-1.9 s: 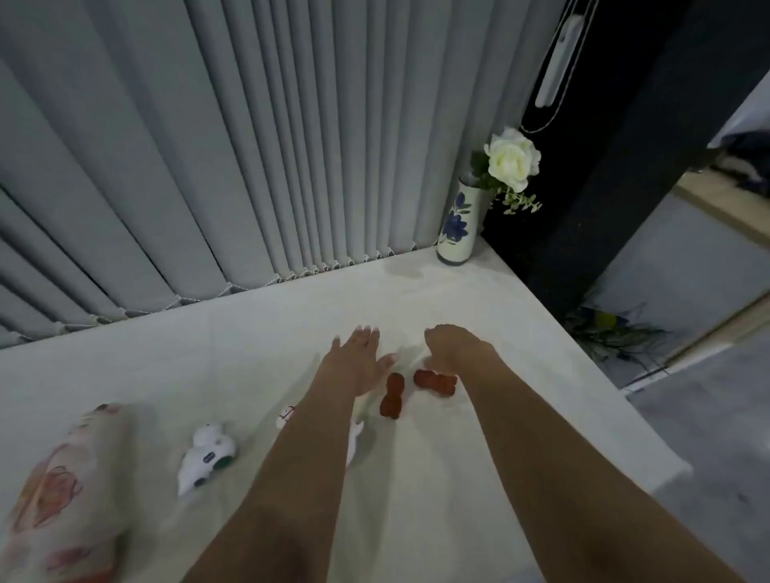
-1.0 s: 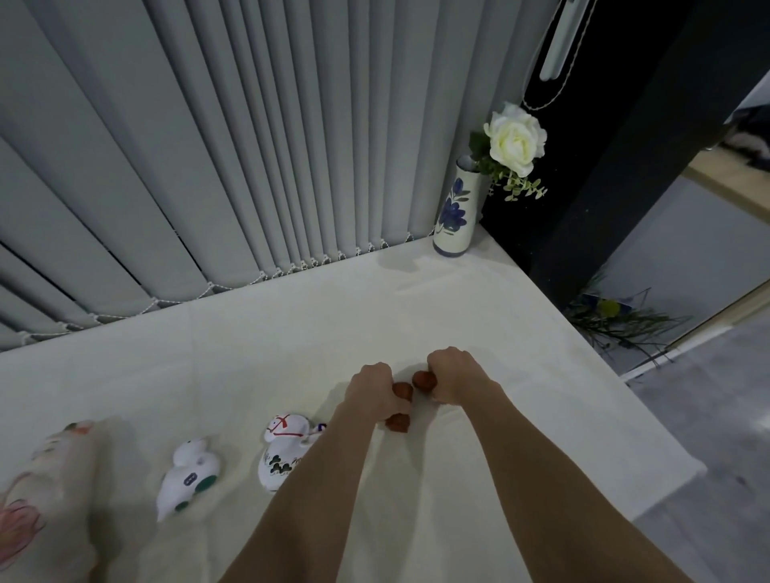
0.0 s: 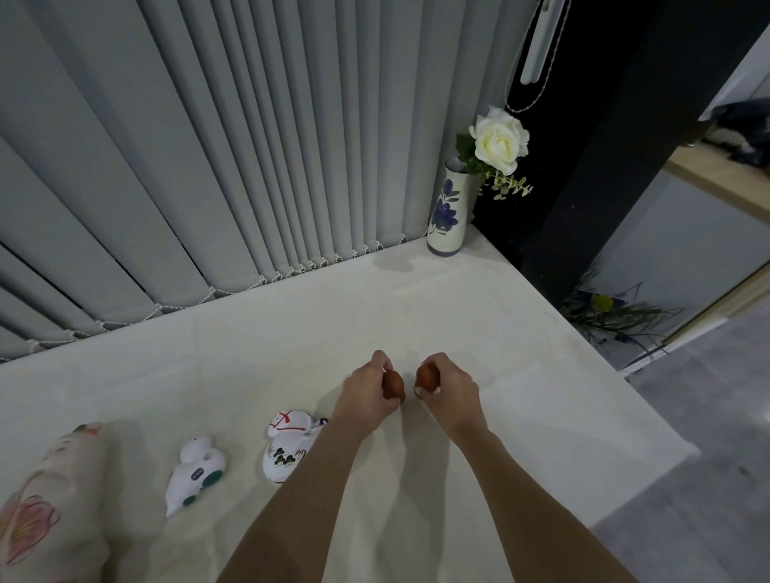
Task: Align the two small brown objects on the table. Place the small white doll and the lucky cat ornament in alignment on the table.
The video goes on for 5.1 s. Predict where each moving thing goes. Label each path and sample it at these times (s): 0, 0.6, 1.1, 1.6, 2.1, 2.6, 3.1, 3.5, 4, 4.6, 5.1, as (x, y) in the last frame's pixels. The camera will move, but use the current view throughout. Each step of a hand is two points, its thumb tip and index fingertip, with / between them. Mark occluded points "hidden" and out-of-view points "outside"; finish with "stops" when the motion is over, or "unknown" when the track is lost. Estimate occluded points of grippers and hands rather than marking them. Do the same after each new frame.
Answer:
small white doll: (195, 475) (195, 475) (195, 475) (195, 475) (197, 471) (199, 468) (193, 483) (201, 486) (220, 467) (244, 458) (248, 462)
white lucky cat ornament: (292, 445) (292, 445) (292, 445) (292, 445) (292, 445) (293, 466) (281, 478) (279, 494) (294, 458) (308, 435) (306, 438)
left hand: (393, 396)/(387, 374) (391, 403)/(391, 379) (403, 415)/(396, 365) (379, 392)/(349, 335) (233, 435)/(198, 411) (218, 460)/(187, 461) (221, 492)/(187, 475) (206, 507)/(195, 469) (224, 481)/(214, 452) (246, 476)/(238, 446) (256, 476)/(247, 440)
right hand: (427, 390)/(425, 377) (425, 387)/(427, 375) (415, 393)/(422, 352) (393, 360)/(403, 325) (278, 449)/(300, 403) (273, 477)/(305, 424) (283, 513)/(293, 435) (308, 524)/(283, 451) (319, 481)/(293, 414) (329, 448)/(305, 401) (306, 472)/(289, 388)

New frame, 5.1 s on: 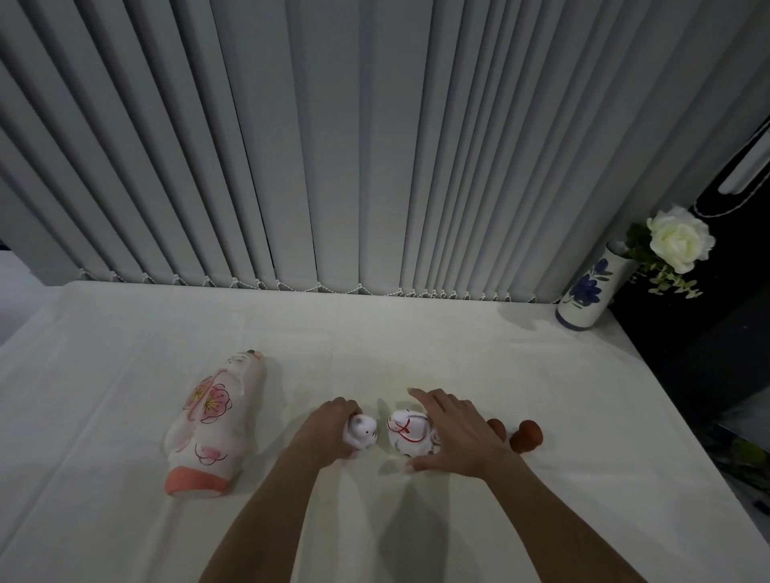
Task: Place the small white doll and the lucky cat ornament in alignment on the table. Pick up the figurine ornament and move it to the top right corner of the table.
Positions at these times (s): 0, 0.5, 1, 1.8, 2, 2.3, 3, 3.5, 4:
tall pink kimono figurine: (214, 423) (214, 423) (214, 423) (238, 403) (273, 379) (291, 374) (281, 386) (279, 386) (397, 302)
left hand: (358, 447)/(357, 415) (323, 413)/(310, 366) (209, 402)/(175, 378) (235, 397)/(234, 407) (270, 397)/(263, 386) (295, 421)/(273, 385) (288, 437)/(262, 383) (281, 445)/(270, 385) (393, 352)/(385, 306)
right hand: (403, 463)/(408, 387) (326, 413)/(336, 356) (208, 423)/(258, 391) (205, 443)/(243, 404) (247, 423)/(283, 378) (268, 426)/(306, 376) (265, 440)/(297, 378) (265, 431)/(301, 377) (380, 348)/(416, 304)

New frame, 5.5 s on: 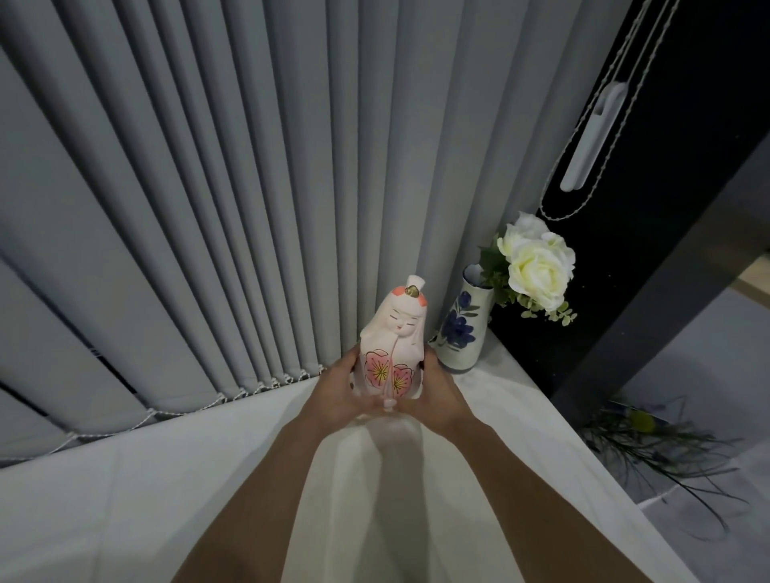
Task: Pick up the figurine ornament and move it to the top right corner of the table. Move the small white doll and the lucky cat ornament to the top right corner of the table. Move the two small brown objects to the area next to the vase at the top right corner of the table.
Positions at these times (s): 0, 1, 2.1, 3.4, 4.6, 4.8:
small white doll: outside outside outside (390, 430) (386, 436) (386, 436)
white lucky cat ornament: outside outside outside (443, 433) (460, 438) (460, 438)
left hand: (398, 406)/(376, 347) outside outside/(200, 567) (384, 445)/(392, 416) outside outside
right hand: (380, 403)/(409, 347) outside outside/(291, 534) (462, 474)/(444, 404) outside/(407, 560) outside/(408, 570)

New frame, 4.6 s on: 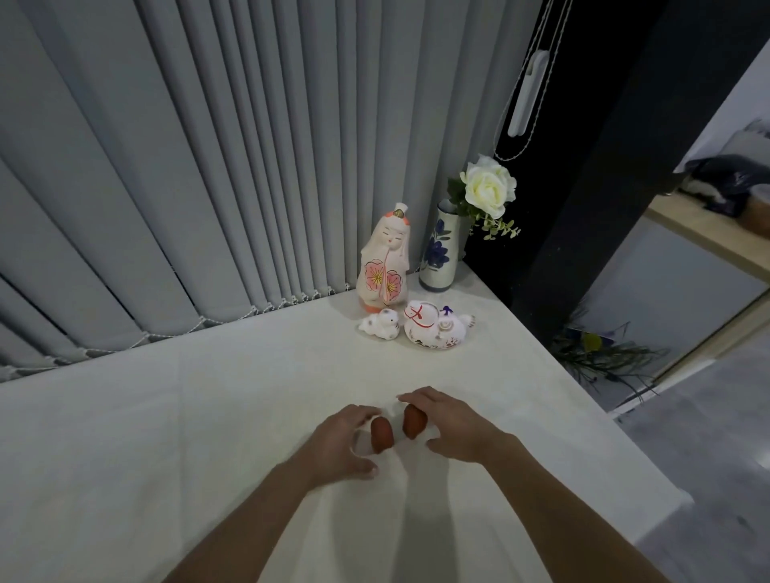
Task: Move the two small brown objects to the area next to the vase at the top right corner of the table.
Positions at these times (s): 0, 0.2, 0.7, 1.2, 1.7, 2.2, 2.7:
small brown figurine: (381, 434) (382, 435) (383, 412) (429, 274) (448, 284) (450, 294) (448, 297)
small brown figurine: (414, 421) (415, 422) (420, 401) (478, 282) (478, 283) (470, 291) (470, 293)
left hand: (377, 472)/(379, 410) (387, 469)/(386, 432) (384, 433)/(393, 413) (439, 290)/(437, 263) (451, 294)/(452, 275) (450, 303)/(454, 286) (445, 306)/(454, 293)
right hand: (430, 439)/(399, 393) (425, 436)/(401, 400) (421, 407)/(409, 389) (471, 290)/(471, 270) (476, 292)/(475, 288) (463, 300)/(468, 289) (463, 303)/(467, 289)

